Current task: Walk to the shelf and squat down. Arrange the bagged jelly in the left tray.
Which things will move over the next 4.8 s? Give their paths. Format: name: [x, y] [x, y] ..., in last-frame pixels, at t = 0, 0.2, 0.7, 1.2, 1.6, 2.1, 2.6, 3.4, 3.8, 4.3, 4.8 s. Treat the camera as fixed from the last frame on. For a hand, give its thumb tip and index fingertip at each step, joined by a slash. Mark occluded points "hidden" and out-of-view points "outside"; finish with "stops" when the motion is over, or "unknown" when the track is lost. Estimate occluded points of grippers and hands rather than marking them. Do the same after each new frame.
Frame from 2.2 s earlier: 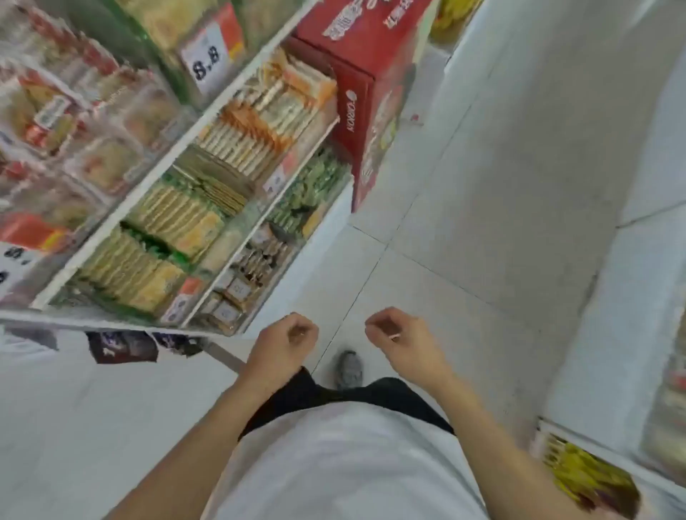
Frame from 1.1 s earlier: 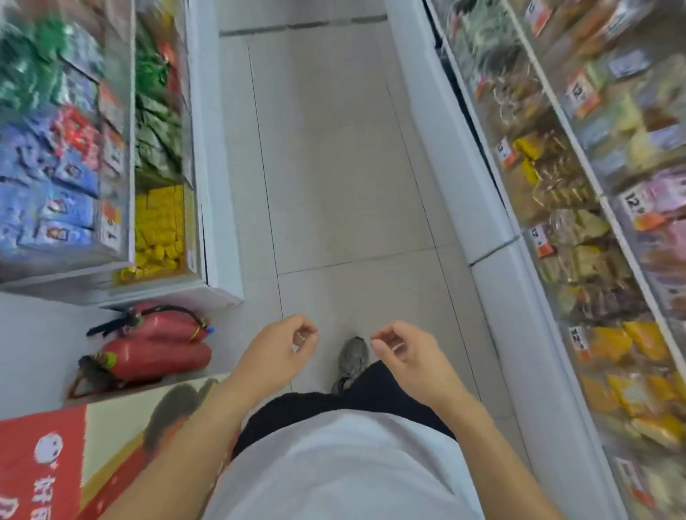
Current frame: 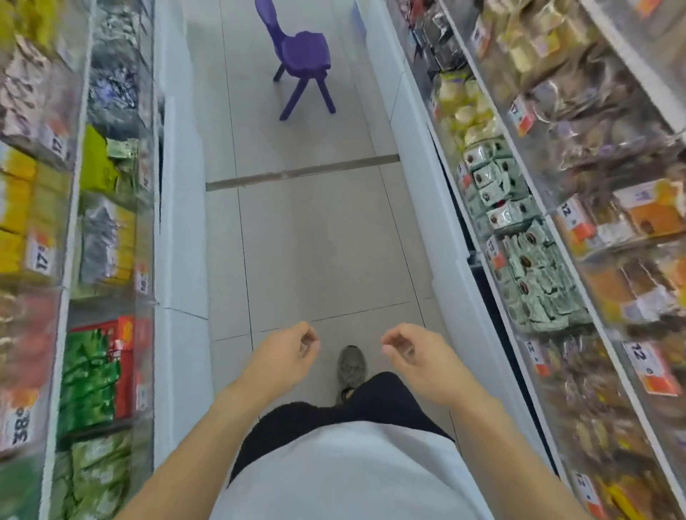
left hand: [318, 340]/[317, 343] [311, 239]/[311, 244] [317, 50]/[315, 59] outside outside outside outside outside outside outside outside
right hand: [387, 347]/[381, 343] [369, 229]/[367, 230] [362, 54]/[361, 60] outside outside outside outside outside outside outside outside

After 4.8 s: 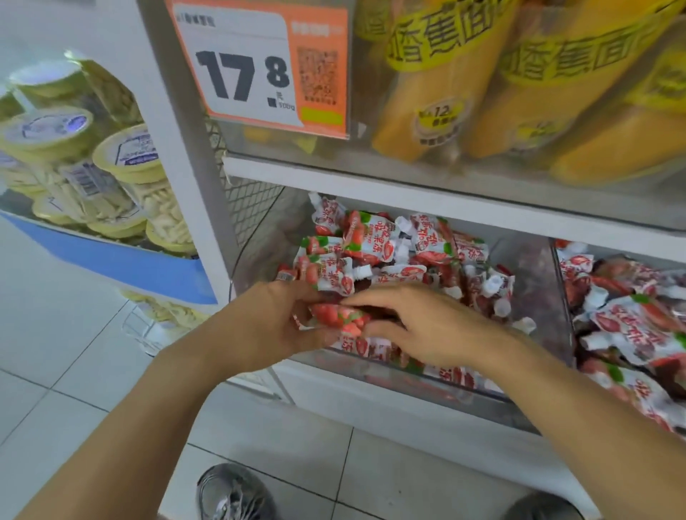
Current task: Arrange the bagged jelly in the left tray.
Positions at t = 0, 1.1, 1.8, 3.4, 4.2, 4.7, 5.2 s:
clear plastic tray: [402, 306] [402, 306] [399, 299] [402, 346] [400, 352] [392, 351] [392, 351]
red and white jelly pouch: [338, 317] [319, 301] [317, 307] [317, 307] [267, 373] [276, 386] [262, 388]
red and white jelly pouch: hidden [392, 330] [392, 330] [359, 356] [331, 368] [279, 346] [271, 361]
left hand: [343, 336]/[342, 316] [298, 323]/[293, 301] [298, 344]/[306, 345] [264, 328]/[279, 326] [244, 352]/[274, 353] [263, 376]/[277, 372] [273, 426]/[280, 332]
right hand: [358, 328]/[337, 301] [335, 313]/[332, 287] [430, 404]/[437, 392] [340, 398]/[334, 366] [365, 351]/[356, 349] [265, 324]/[270, 315] [287, 372]/[261, 344]

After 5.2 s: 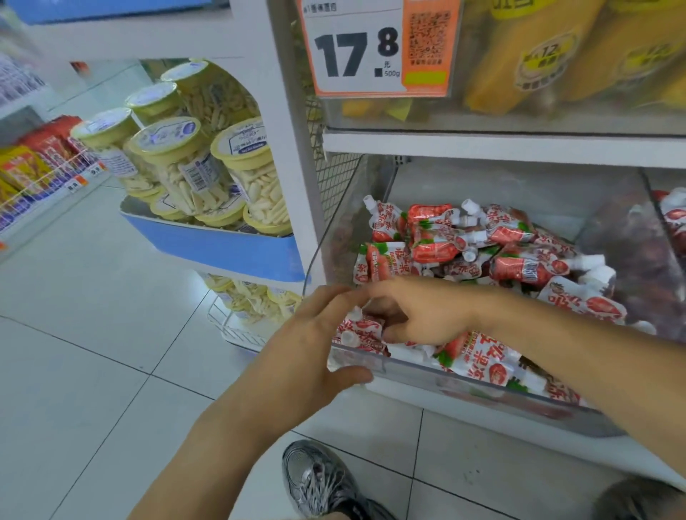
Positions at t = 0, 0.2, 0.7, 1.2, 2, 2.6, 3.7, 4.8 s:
red and white jelly pouch: [359, 342] [359, 342] [371, 343] hidden hidden hidden hidden [364, 370]
red and white jelly pouch: [364, 323] [379, 335] stops
red and white jelly pouch: hidden hidden [406, 309] [369, 298] [375, 312] [375, 317] [369, 310] [379, 303]
red and white jelly pouch: [384, 261] [384, 261] [384, 261] [384, 261] [384, 261] [384, 261] [366, 275] [387, 259]
red and white jelly pouch: hidden hidden hidden hidden [489, 308] [496, 295] [483, 320] [483, 320]
left hand: [376, 376]/[375, 293] [387, 368]/[394, 295] [394, 376]/[385, 329] [383, 361]/[377, 328] [398, 368]/[386, 294] [398, 361]/[392, 286] [404, 362]/[389, 282] [386, 306]/[389, 276]
right hand: [377, 335]/[349, 312] [398, 311]/[377, 281] [412, 339]/[408, 281] [366, 307]/[355, 281] [405, 258]/[391, 246] [456, 317]/[456, 274] [360, 275]/[382, 275] [371, 249]/[417, 261]

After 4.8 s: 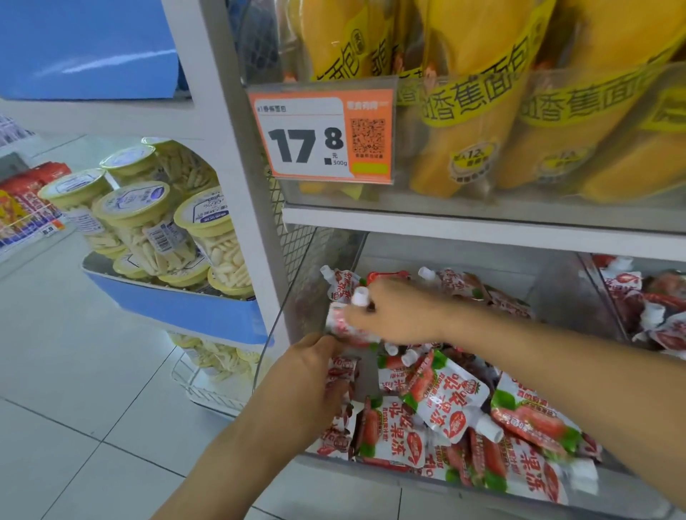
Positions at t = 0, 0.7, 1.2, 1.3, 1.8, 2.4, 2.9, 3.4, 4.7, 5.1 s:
red and white jelly pouch: [343, 370] [344, 370] [335, 381] [334, 383] [325, 393] stops
red and white jelly pouch: [352, 323] [343, 349] [342, 360] [347, 363] [331, 369] stops
red and white jelly pouch: [445, 395] [445, 395] [440, 414] [444, 392] [475, 360] [411, 306] [344, 323] [346, 334] hidden hidden
red and white jelly pouch: [391, 432] [391, 432] [391, 432] [391, 432] [419, 435] [353, 339] [296, 314] [303, 303] [317, 308] [334, 287]
left hand: [349, 373]/[353, 341] [361, 386]/[359, 308] [367, 383]/[360, 318] [385, 390]/[383, 331] [433, 461]/[450, 379] [359, 355]/[336, 293] [334, 331]/[294, 278] [337, 323]/[295, 269] [361, 326]/[311, 266] [356, 322]/[318, 267]
right hand: [334, 314]/[381, 325] [348, 351]/[339, 355] [447, 441]/[414, 364] [446, 425]/[415, 348] [482, 348]/[478, 367] [408, 302]/[408, 291] [339, 325]/[348, 327] [371, 327]/[337, 318] [404, 330]/[440, 325] [341, 312]/[338, 292]

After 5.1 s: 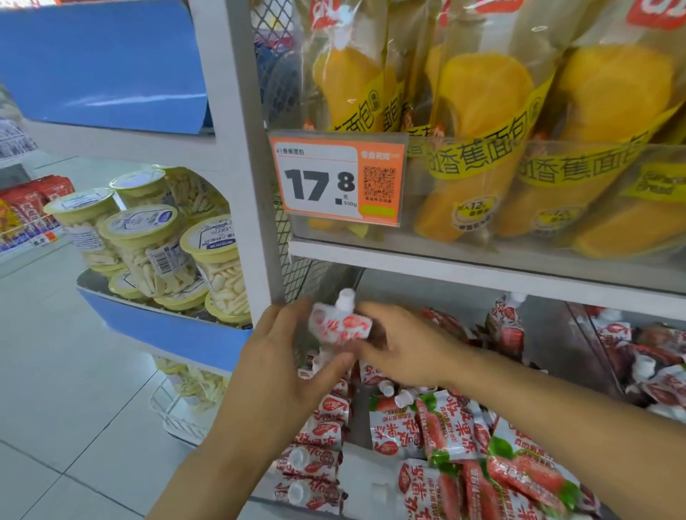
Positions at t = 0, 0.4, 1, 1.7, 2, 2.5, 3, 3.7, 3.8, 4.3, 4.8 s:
red and white jelly pouch: [340, 323] [331, 335] [326, 340] [325, 351] [348, 352] [348, 352] [348, 352] [348, 352] hidden hidden hidden
red and white jelly pouch: hidden [383, 377] [383, 377] [383, 377] [383, 377] [383, 377] [378, 368] [366, 316] [352, 329] [340, 330] [343, 333]
red and white jelly pouch: hidden hidden hidden hidden hidden hidden hidden [421, 350] [421, 350] [421, 350] [379, 325]
left hand: [355, 358]/[320, 299] [270, 373]/[284, 340] [273, 375]/[283, 343] [273, 373]/[281, 342] [292, 362]/[280, 328] [366, 370]/[361, 317] [355, 369]/[341, 343] [359, 367]/[353, 339] [360, 373]/[354, 329] [359, 384]/[333, 316] [361, 379]/[335, 316]
right hand: [339, 346]/[337, 326] [327, 343]/[336, 333] [334, 348]/[341, 326] [351, 378]/[338, 350] [357, 384]/[342, 334] [393, 393]/[423, 364] [383, 392]/[371, 355] [368, 300]/[379, 302] [353, 319]/[361, 316] [338, 340]/[331, 326] [387, 333]/[395, 322]

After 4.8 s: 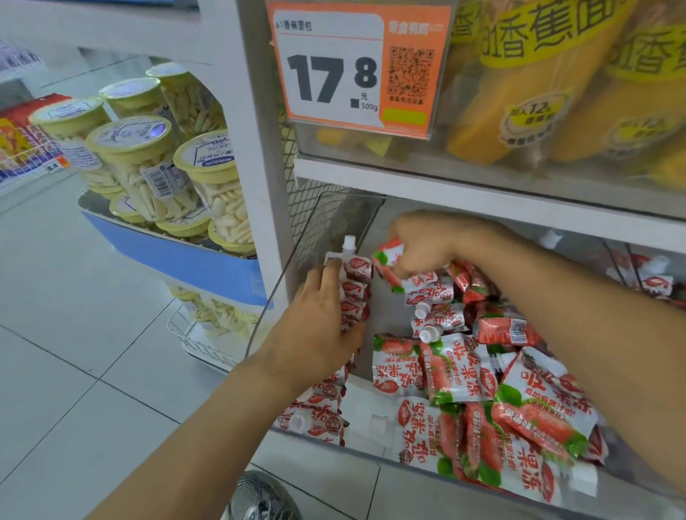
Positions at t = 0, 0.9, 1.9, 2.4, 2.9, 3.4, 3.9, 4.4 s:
red and white jelly pouch: [391, 265] [371, 248] [357, 251] [356, 255] [345, 256] [352, 254] stops
red and white jelly pouch: [427, 434] [427, 434] [427, 434] [427, 434] [427, 434] [427, 434] [427, 431] [395, 416]
red and white jelly pouch: [543, 402] [543, 402] [543, 402] [543, 402] [543, 402] [543, 402] [521, 399] [523, 388]
left hand: [368, 318]/[344, 253] [374, 314]/[348, 248] [369, 320]/[343, 248] [368, 321]/[342, 250] [372, 320]/[343, 248] [427, 370]/[420, 326] [421, 450]/[397, 410] [399, 391]/[395, 384]
right hand: [399, 274]/[409, 263] [364, 248]/[363, 227] [351, 259]/[340, 246] [366, 268]/[353, 233] [348, 264]/[368, 260] [440, 376]/[415, 302] [527, 480]/[480, 364] [514, 446]/[486, 322]

